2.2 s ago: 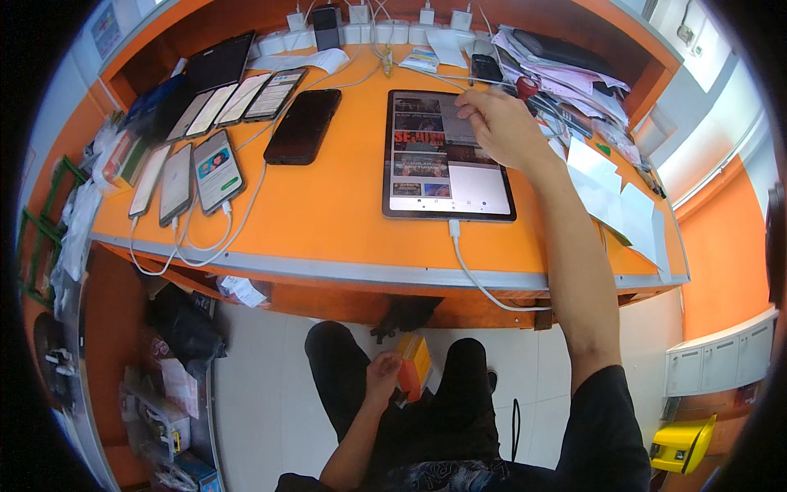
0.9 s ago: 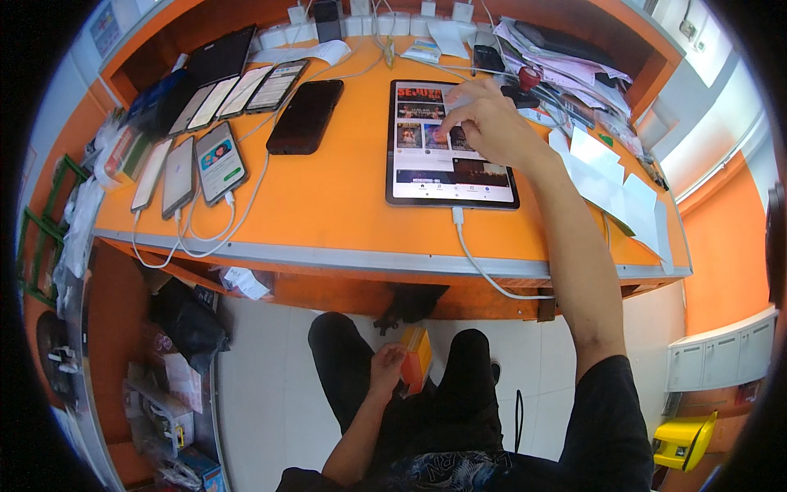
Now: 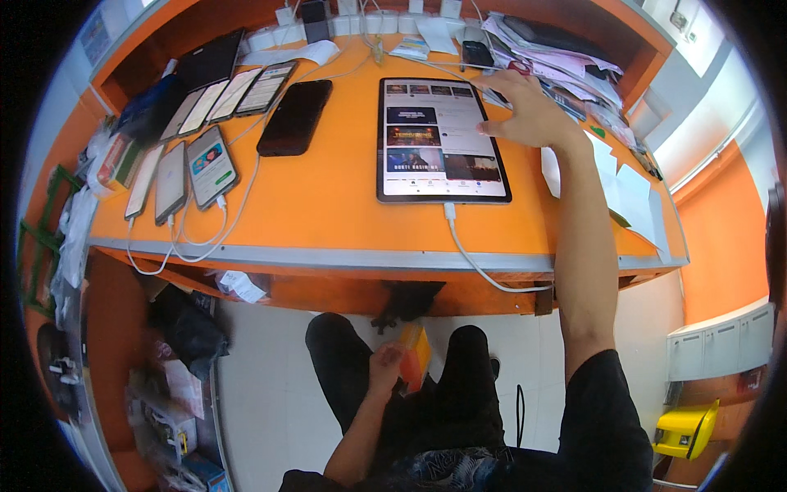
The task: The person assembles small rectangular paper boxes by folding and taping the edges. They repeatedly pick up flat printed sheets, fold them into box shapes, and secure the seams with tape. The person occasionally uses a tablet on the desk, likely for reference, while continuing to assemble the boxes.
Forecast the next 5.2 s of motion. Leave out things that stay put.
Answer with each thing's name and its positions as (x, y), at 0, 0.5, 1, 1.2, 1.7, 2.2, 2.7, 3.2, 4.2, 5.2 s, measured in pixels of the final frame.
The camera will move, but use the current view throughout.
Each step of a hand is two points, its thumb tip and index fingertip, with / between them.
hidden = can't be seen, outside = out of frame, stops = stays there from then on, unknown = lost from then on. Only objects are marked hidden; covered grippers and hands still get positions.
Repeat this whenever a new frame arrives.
orange, green and white printed paper box: (414, 357) (415, 356) (414, 356) (414, 356) (391, 333) (403, 351) (407, 353) (448, 373) (464, 355) (451, 393)
left hand: (402, 351)/(402, 346) (402, 349)/(402, 344) (402, 348)/(403, 344) (401, 348)/(402, 344) (365, 339)/(362, 337) (314, 359)/(314, 352) (356, 380)/(350, 364) (403, 380)/(410, 361) (394, 377)/(396, 366) (382, 393)/(378, 385)
right hand: (485, 128)/(477, 85) (496, 154)/(485, 88) (493, 124)/(468, 108) (496, 124)/(469, 114) (528, 23)/(512, 11) (452, 408)/(452, 373) (454, 366)/(445, 352) (444, 386)/(435, 374) (440, 370)/(437, 363) (411, 388)/(401, 372)

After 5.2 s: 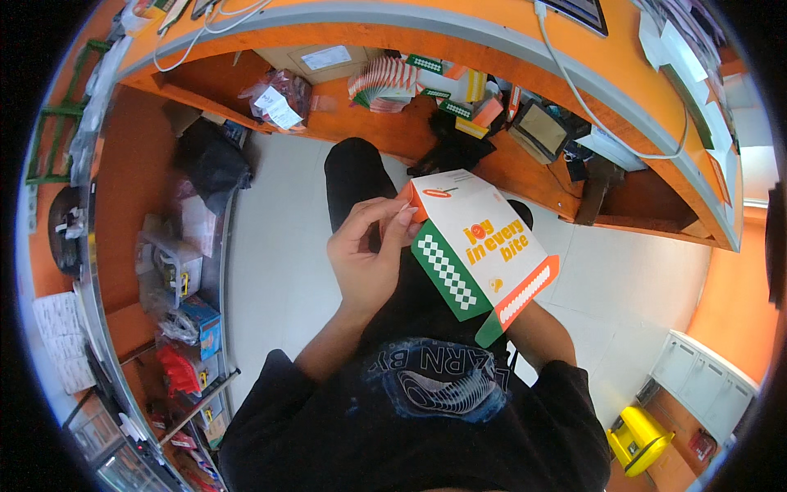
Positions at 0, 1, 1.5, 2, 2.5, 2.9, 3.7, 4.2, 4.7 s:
orange, green and white printed paper box: (482, 244) (502, 250) (499, 242) (417, 199) (423, 214) (400, 227) (401, 219) (391, 244) (393, 252)
left hand: (404, 215)/(402, 203) (435, 221)/(438, 210) (440, 240)/(444, 211) (381, 199)/(371, 185) (390, 208)/(381, 194) (449, 235)/(438, 216) (436, 218)/(437, 207) (438, 237)/(434, 213) (420, 234)/(421, 215)
right hand: (437, 226)/(431, 205) (437, 222)/(439, 192) (435, 230)/(437, 196) (466, 221)/(484, 191) (456, 213)/(459, 193) (455, 230)/(457, 186) (463, 212)/(461, 207) (454, 229)/(451, 224) (460, 231)/(456, 225)

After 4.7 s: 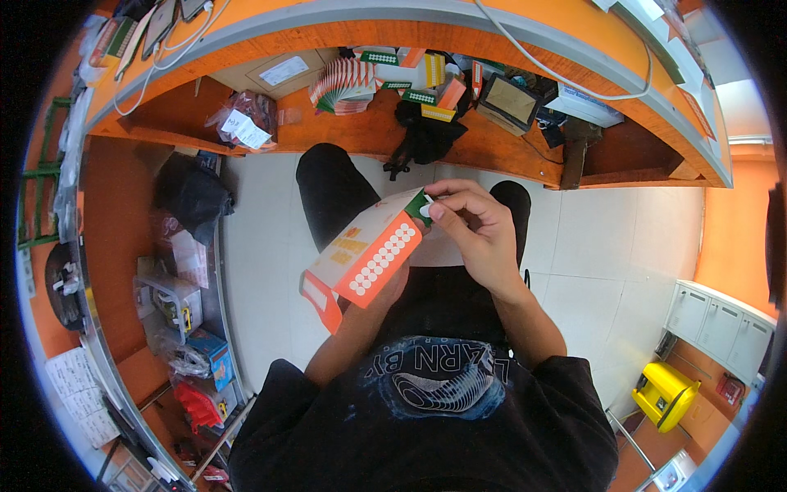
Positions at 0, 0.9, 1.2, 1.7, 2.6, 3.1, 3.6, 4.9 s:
orange, green and white printed paper box: (371, 248) (363, 237) (388, 204) (419, 197) (417, 240) (425, 218) (445, 207) (460, 226)
left hand: (397, 226)/(395, 207) (401, 218)/(405, 201) (432, 241)/(426, 206) (380, 178)/(370, 156) (386, 212)/(398, 189) (388, 210)/(377, 193) (390, 217)/(389, 200) (412, 239)/(409, 227)
right hand: (433, 214)/(428, 209) (427, 228)/(427, 209) (451, 201)/(461, 181) (474, 197)/(483, 181) (427, 198)/(428, 171) (423, 189)/(468, 143) (423, 218)/(427, 196) (436, 242)/(433, 230)

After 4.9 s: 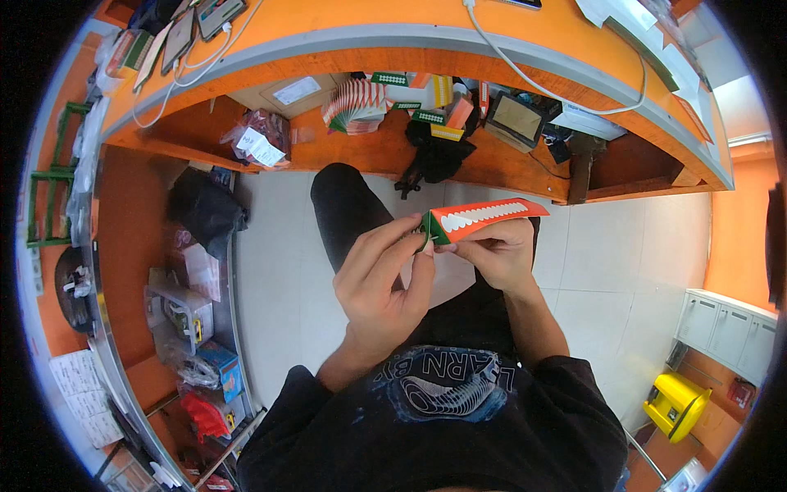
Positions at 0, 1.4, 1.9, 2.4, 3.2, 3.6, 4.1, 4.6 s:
orange, green and white printed paper box: (467, 234) (453, 210) (451, 242) (451, 252) (440, 264) (443, 276) (450, 238) (418, 209)
left hand: (423, 246)/(420, 235) (444, 236)/(440, 218) (427, 212)/(428, 204) (402, 205)/(397, 224) (398, 222)/(396, 235) (431, 226)/(423, 229) (462, 231)/(455, 210) (439, 220)/(429, 210)
right hand: (446, 250)/(443, 239) (448, 231)/(441, 193) (427, 228)/(449, 227) (479, 205)/(494, 183) (458, 218)/(461, 216) (453, 239)/(465, 235) (460, 214)/(468, 203) (460, 251)/(469, 229)

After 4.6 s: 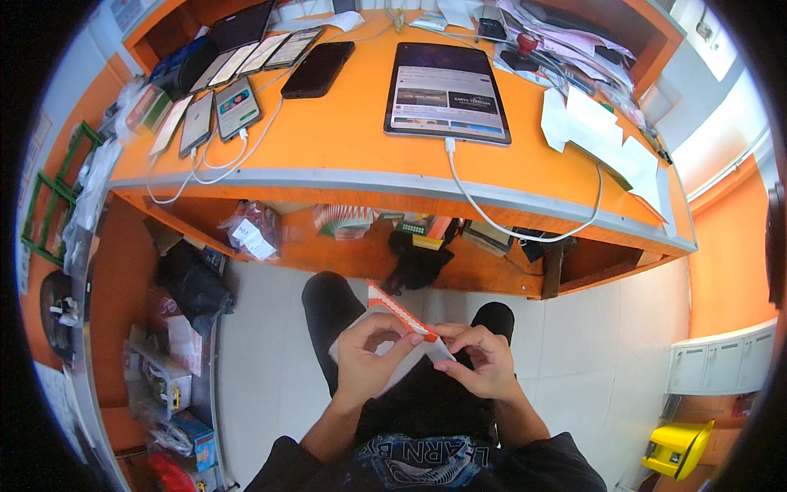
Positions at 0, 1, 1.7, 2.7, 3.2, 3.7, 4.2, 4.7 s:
left hand: (417, 339)/(409, 330) (414, 339)/(416, 324) (416, 344)/(419, 331) (414, 345)/(420, 336) (422, 349)/(425, 335) (422, 348)/(426, 334) (424, 350)/(422, 331) (431, 362)/(434, 337)
right hand: (436, 364)/(443, 347) (429, 346)/(434, 335) (433, 347)/(436, 339) (432, 354)/(434, 343) (433, 353)/(437, 347) (434, 356)/(436, 348) (430, 354)/(439, 345) (432, 349)/(444, 344)

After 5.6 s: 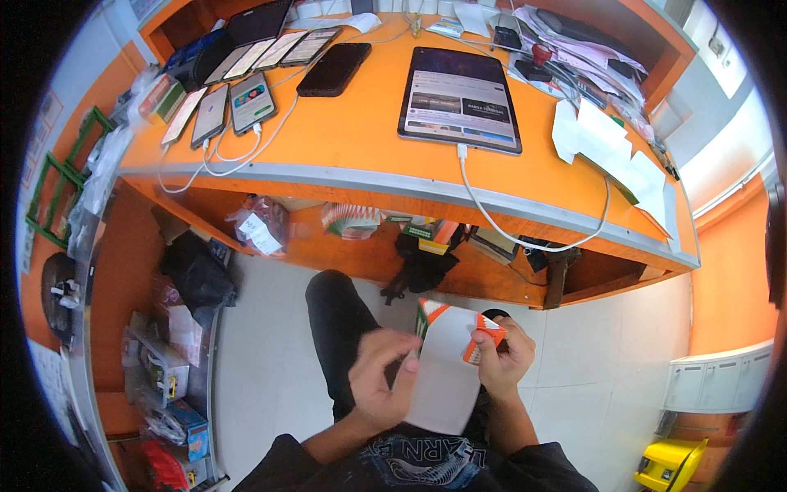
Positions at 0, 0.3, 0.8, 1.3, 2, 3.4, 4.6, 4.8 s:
orange, green and white printed paper box: (448, 354) (423, 375) (425, 363) (421, 315) hidden hidden hidden hidden
flat white box sheet with green flap: (607, 150) (607, 150) (607, 150) (607, 150) (607, 150) (670, 125) (457, 340) (444, 353)
left hand: (415, 357)/(409, 328) (399, 338)/(396, 333) (397, 318)/(398, 326) (383, 291)/(394, 295) (396, 270)/(394, 261) (390, 289)/(391, 286) (417, 345)/(429, 316) (410, 331)/(423, 299)
right hand: (468, 332)/(479, 333) (432, 344)/(451, 342) (461, 317)/(461, 338) (493, 291)/(476, 304) (625, 194)/(631, 179) (687, 140)/(686, 141) (475, 333)/(484, 305) (464, 328)/(464, 312)

